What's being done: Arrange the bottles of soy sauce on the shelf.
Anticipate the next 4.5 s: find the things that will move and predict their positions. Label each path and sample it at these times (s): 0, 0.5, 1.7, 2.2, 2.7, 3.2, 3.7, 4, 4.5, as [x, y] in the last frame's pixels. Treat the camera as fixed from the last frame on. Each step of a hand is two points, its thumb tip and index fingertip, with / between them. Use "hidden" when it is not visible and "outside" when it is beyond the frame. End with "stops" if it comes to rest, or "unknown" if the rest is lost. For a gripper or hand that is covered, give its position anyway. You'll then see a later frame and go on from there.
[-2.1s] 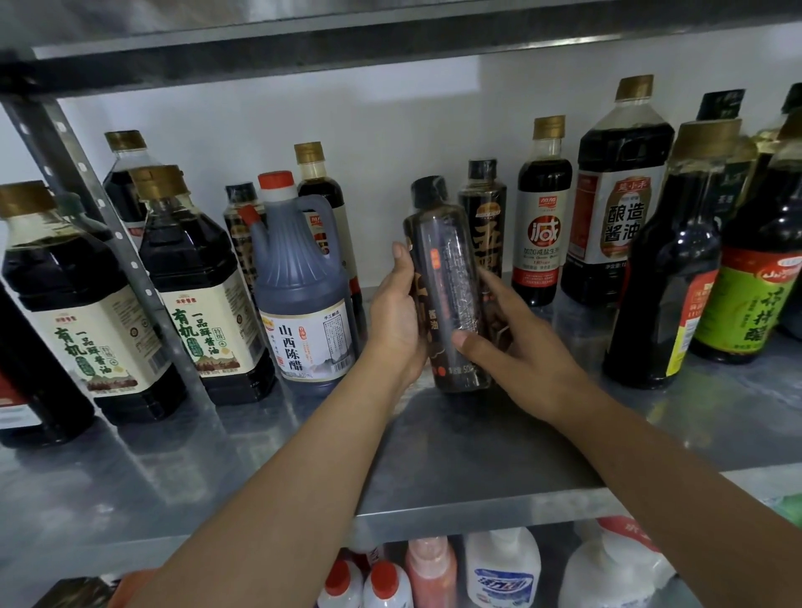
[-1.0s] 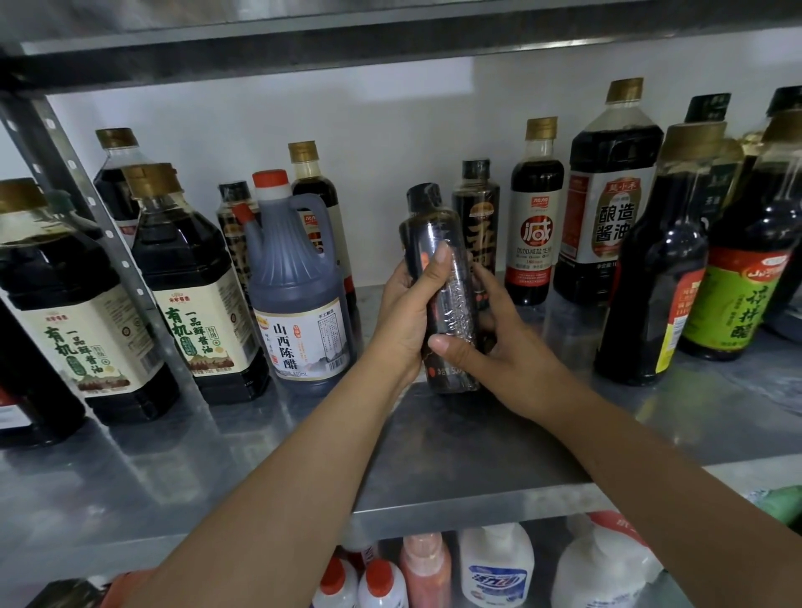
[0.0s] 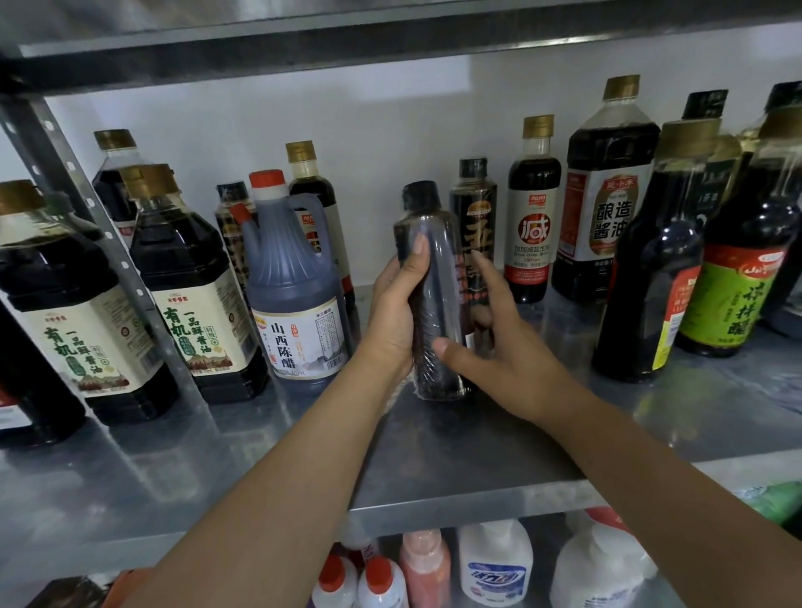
small black soy sauce bottle with gold lettering: [435, 296] [430, 298] [438, 298] [439, 298] [442, 291] [431, 295] [459, 289] [453, 291] [430, 292]
left hand: [444, 237]/[448, 247] [449, 243]/[436, 248] [429, 249]/[439, 249] [433, 253]/[439, 254] [451, 248]/[435, 244] [427, 238]/[432, 253] [493, 294]/[468, 247] [464, 291]/[461, 255] [434, 304]/[429, 270]
right hand: [431, 346]/[477, 245] [438, 342]/[459, 254] [441, 336]/[485, 246] [442, 335]/[483, 247] [443, 334]/[494, 238] [473, 310]/[480, 253] [445, 330]/[464, 264] [437, 330]/[457, 263] [434, 339]/[453, 284]

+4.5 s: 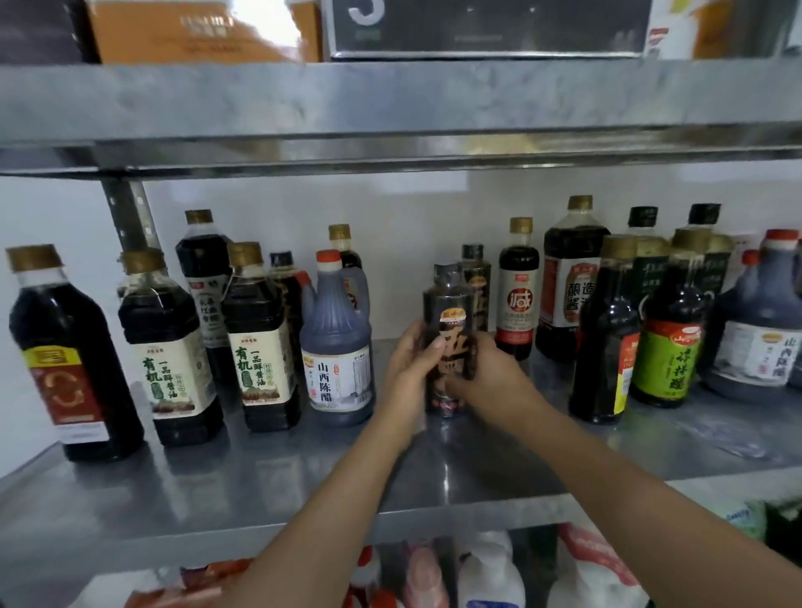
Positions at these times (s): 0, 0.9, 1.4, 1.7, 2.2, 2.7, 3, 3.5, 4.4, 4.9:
small black soy sauce bottle with gold lettering: [450, 341] [413, 303] [419, 296] stops
small black soy sauce bottle with gold lettering: [476, 288] [476, 288] [476, 288] [483, 290] [489, 303] [611, 354] [610, 362] [569, 352] [498, 342] [500, 342]
left hand: [444, 354]/[440, 327] [418, 350]/[401, 323] [422, 347]/[403, 320] [420, 347]/[407, 318] [432, 352]/[427, 327] [506, 318]/[463, 292] [473, 304]/[460, 297] [462, 289]/[458, 296] [460, 319]/[451, 311] [468, 330]/[458, 318]
right hand: [442, 383]/[457, 340] [406, 329]/[427, 315] [454, 322]/[475, 302] [455, 316]/[490, 294] [456, 331]/[476, 312] [460, 396]/[479, 357] [463, 397]/[481, 349] [462, 383]/[478, 349] [463, 389]/[476, 343] [463, 382]/[463, 361]

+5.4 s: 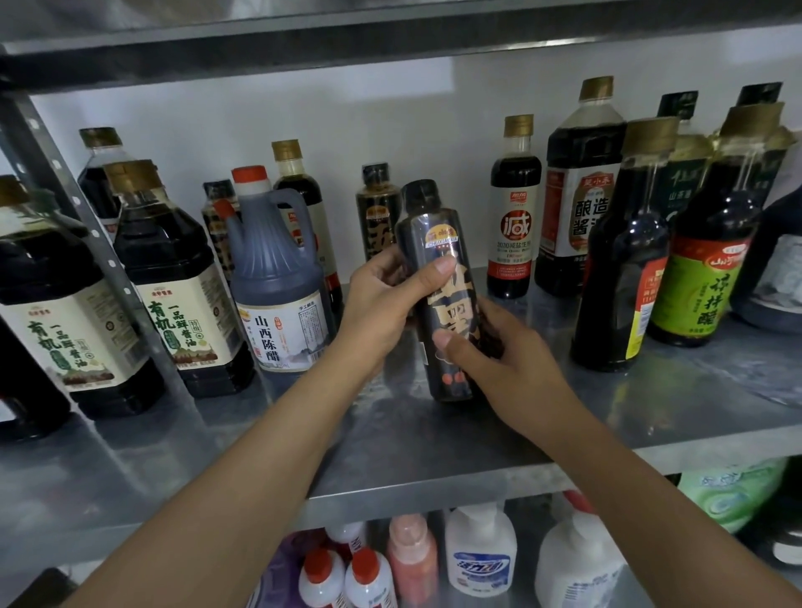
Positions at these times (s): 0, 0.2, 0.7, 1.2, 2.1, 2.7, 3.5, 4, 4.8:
small black soy sauce bottle with gold lettering: [441, 295] [443, 295] [439, 292] [432, 294] [441, 293] [446, 293] [439, 292] [433, 293] [429, 284]
left hand: [445, 271]/[434, 256] [453, 265]/[439, 249] [443, 260]/[432, 244] [437, 257]/[436, 248] [426, 249]/[436, 249] [448, 257]/[435, 248] [447, 268]/[421, 249] [428, 260]/[424, 253] [424, 260]/[424, 248]
right hand: [440, 334]/[440, 302] [444, 333]/[446, 297] [445, 336]/[456, 283] [445, 335]/[456, 285] [439, 350]/[454, 283] [433, 356]/[453, 286] [441, 341]/[456, 290] stops

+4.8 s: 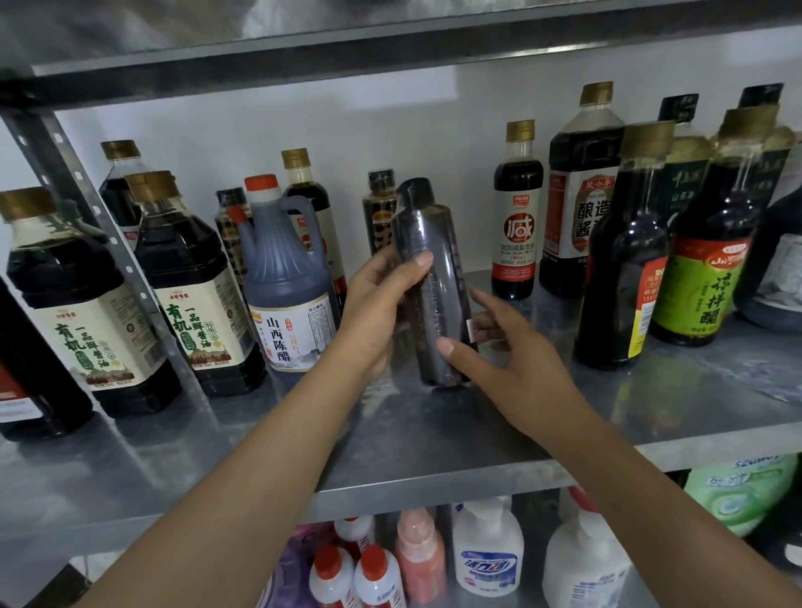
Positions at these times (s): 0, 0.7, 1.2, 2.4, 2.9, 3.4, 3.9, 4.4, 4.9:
small black soy sauce bottle with gold lettering: [434, 286] [451, 275] [448, 291] [439, 294] [423, 307] [424, 307] [426, 269] [457, 241] [451, 233]
left hand: [428, 263]/[428, 251] [438, 261]/[439, 252] [432, 266]/[440, 255] [456, 275]/[442, 252] [427, 317]/[423, 280] [452, 352]/[414, 297] [444, 306]/[413, 273] [462, 272]/[454, 266] [456, 266]/[455, 262]
right hand: [442, 344]/[459, 289] [437, 351]/[503, 259] [447, 348]/[464, 298] [440, 342]/[461, 283] [420, 352]/[441, 294] [423, 367]/[436, 329] [436, 318]/[437, 306] [462, 269]/[466, 269] [459, 267]/[462, 260]

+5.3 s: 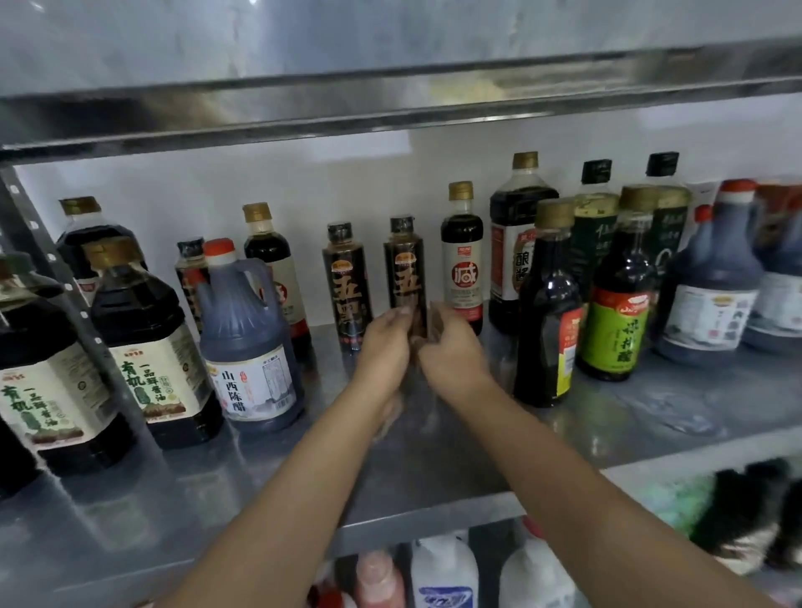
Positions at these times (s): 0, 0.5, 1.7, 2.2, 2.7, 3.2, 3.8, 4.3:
dark glass bottle with red and yellow label: [549, 313] [547, 311] [370, 342] [366, 351] [369, 348] [362, 348] [361, 350] [367, 346]
left hand: [408, 311]/[426, 308] [584, 322]/[541, 293] [362, 326]/[376, 329] [355, 333]/[368, 336] [367, 345]/[370, 338] [342, 325]/[364, 332] [365, 342]/[362, 334] [363, 337]/[367, 330]
right hand: [416, 331]/[419, 304] [540, 372]/[552, 321] [366, 371]/[377, 334] [363, 381]/[377, 334] [372, 382]/[383, 329] [359, 389]/[387, 325] [364, 386]/[374, 345] [363, 383]/[387, 332]

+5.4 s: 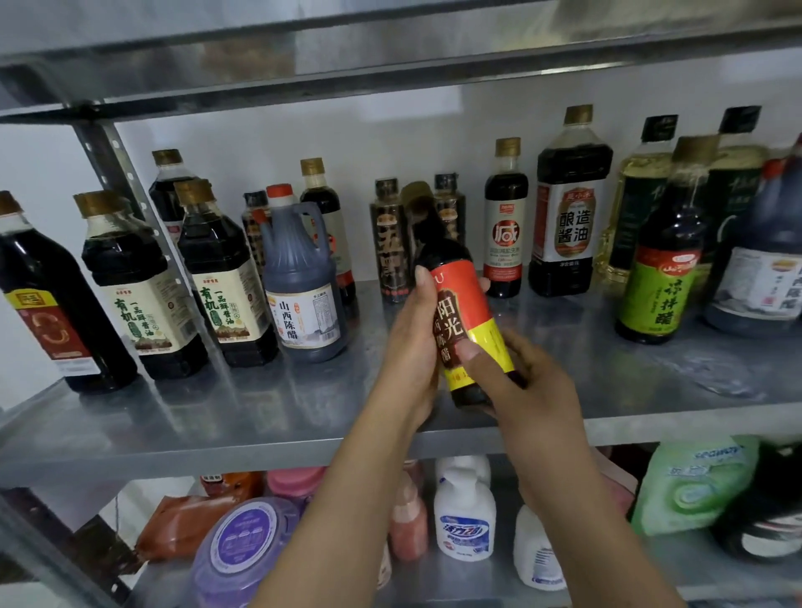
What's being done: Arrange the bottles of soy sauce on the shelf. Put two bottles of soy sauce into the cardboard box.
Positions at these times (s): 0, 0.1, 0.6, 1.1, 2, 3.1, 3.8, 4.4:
dark glass bottle with red and yellow label: [457, 307] [480, 303] [563, 327] outside hidden outside outside outside
left hand: [426, 268]/[467, 278] [469, 270]/[484, 287] [579, 296]/[609, 302] outside unknown
right hand: [462, 347]/[475, 320] [468, 352]/[514, 308] [561, 369]/[603, 331] outside unknown

